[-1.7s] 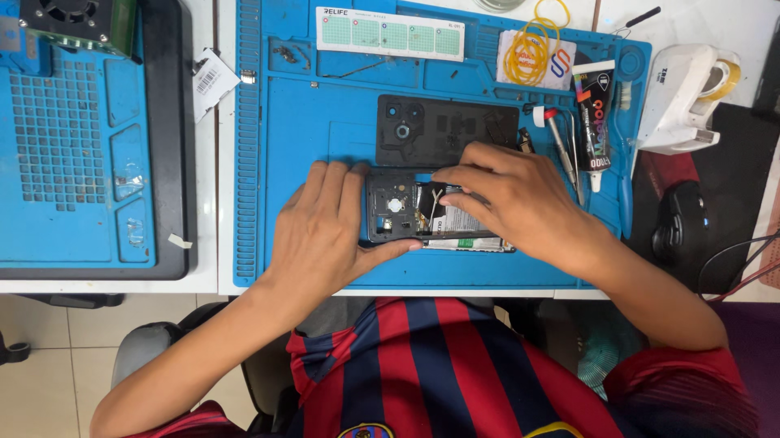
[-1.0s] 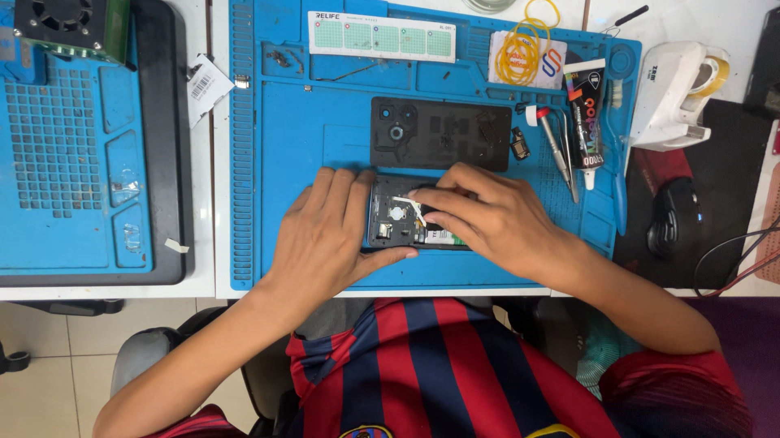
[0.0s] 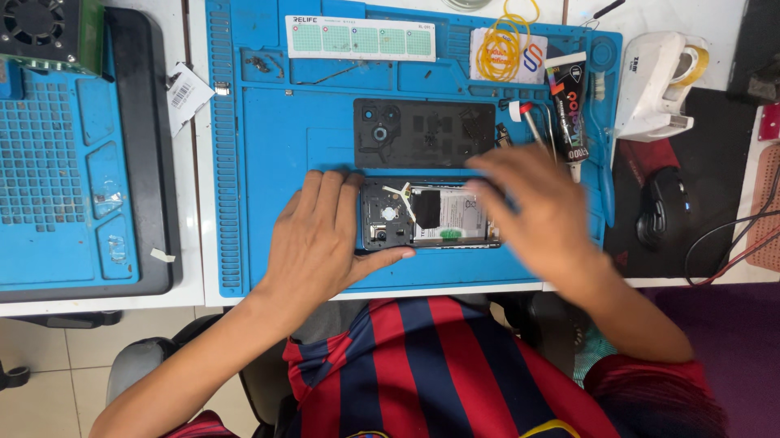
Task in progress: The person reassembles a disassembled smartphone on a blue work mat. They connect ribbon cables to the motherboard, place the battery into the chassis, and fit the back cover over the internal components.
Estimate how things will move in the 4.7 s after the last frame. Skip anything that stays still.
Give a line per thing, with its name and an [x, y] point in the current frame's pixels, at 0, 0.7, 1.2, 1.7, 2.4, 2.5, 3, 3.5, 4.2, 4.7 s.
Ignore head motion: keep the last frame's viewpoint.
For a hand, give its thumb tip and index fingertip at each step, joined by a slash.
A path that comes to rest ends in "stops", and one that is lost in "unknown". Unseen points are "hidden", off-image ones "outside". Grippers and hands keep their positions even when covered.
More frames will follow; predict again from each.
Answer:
black plastic phone midframe: [430, 214] [435, 214] [441, 215] [447, 203] stops
small metal-backed phone component: [503, 137] [506, 142] [521, 151] [523, 220] [497, 232] stops
left hand: [410, 254]/[351, 181] [410, 255]/[355, 175] [412, 259]/[400, 165] [417, 248]/[382, 156] stops
right hand: [471, 188]/[477, 163] [499, 165]/[512, 137] [532, 159]/[538, 135] [534, 230]/[535, 212] [489, 243]/[500, 217] [497, 240]/[518, 206] [512, 241]/[521, 201] [497, 255]/[502, 213] [501, 240]/[507, 230] [501, 239]/[506, 222]

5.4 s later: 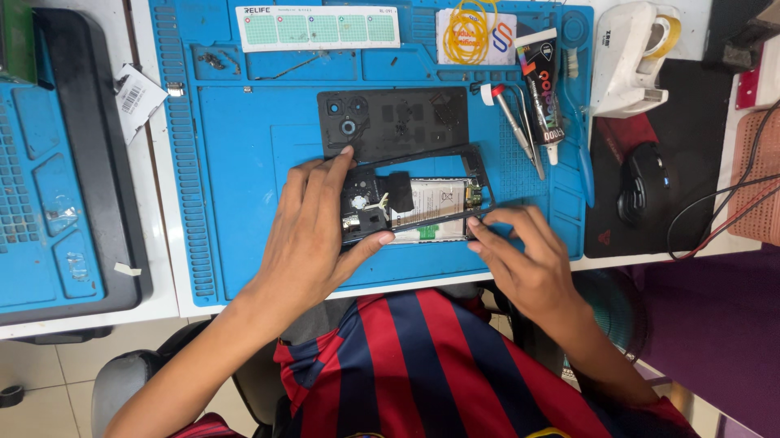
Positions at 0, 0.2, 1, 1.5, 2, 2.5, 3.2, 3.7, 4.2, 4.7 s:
black plastic phone midframe: [416, 195] [415, 194] [414, 195] [412, 195] [412, 196] [412, 199] [411, 210] stops
left hand: [390, 239]/[344, 149] [390, 239]/[343, 150] [389, 240]/[343, 150] [388, 239]/[341, 150] [389, 242]/[342, 151] [388, 244]/[343, 152] [387, 257]/[356, 159] [385, 257]/[362, 162] stops
right hand: [470, 244]/[470, 219] [459, 251]/[469, 221] [463, 242]/[470, 218] [461, 242]/[470, 220] [452, 248]/[467, 220] [454, 257]/[467, 223] [475, 247]/[478, 172] [476, 249]/[470, 185] [473, 248]/[469, 202] [453, 248]/[469, 214]

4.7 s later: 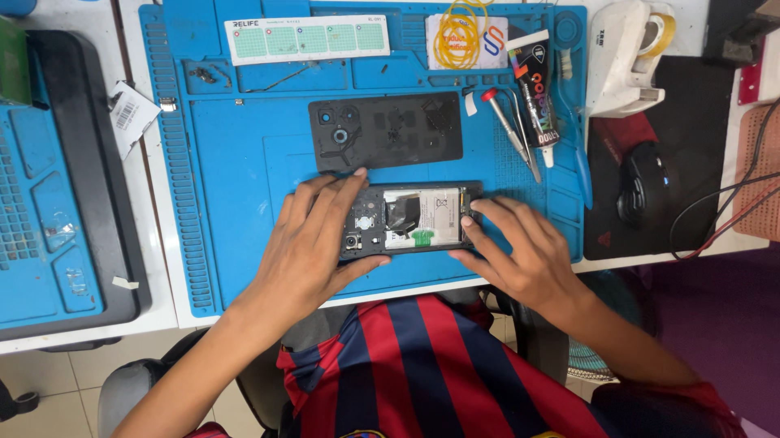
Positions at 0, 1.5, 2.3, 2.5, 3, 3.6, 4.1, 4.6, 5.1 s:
black plastic phone midframe: [412, 219] [411, 217] [407, 213] [409, 214] [412, 225] [408, 223] [411, 224] [403, 224] [393, 202]
left hand: [386, 266]/[359, 171] [383, 264]/[360, 172] [375, 260]/[348, 166] [369, 262]/[343, 180] [347, 218]/[347, 191] [355, 228]/[350, 196] [376, 274]/[356, 189] [359, 280]/[335, 191] [349, 272]/[318, 177]
right hand: [455, 254]/[469, 220] [470, 250]/[487, 167] [472, 252]/[467, 158] [470, 254]/[460, 179] [489, 204]/[479, 191] [468, 259]/[469, 180] [464, 263]/[478, 187] [460, 258]/[480, 176] [468, 247]/[490, 147]

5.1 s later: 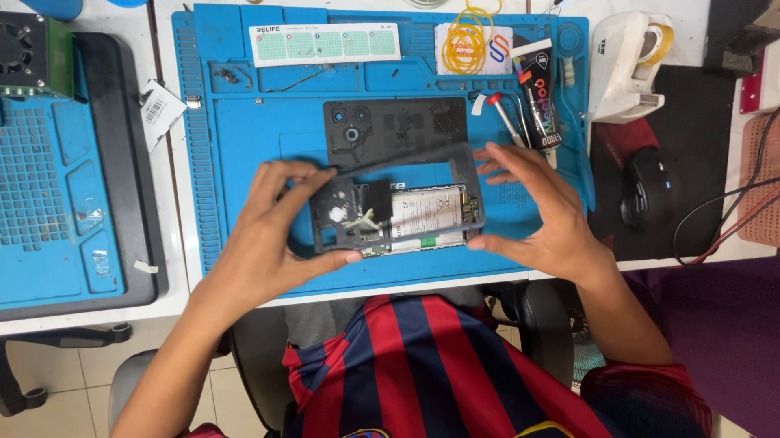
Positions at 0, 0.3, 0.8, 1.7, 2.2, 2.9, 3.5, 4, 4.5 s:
black plastic phone midframe: [397, 201] [385, 191] [321, 154] [277, 166] stops
left hand: [354, 266]/[327, 176] [343, 261]/[316, 173] [298, 216]/[237, 137] [455, 203]/[472, 196] [464, 196]/[469, 187] [465, 196]/[493, 195] [458, 186]/[463, 177] [446, 218]/[448, 198] [447, 220]/[440, 206]
right hand: [469, 245]/[490, 147] [468, 231]/[480, 151] [489, 207]/[486, 188] [484, 207]/[486, 197] [480, 209]/[486, 195] [472, 233]/[480, 214] [470, 232]/[481, 212] [464, 237]/[468, 210] [463, 238]/[468, 211]

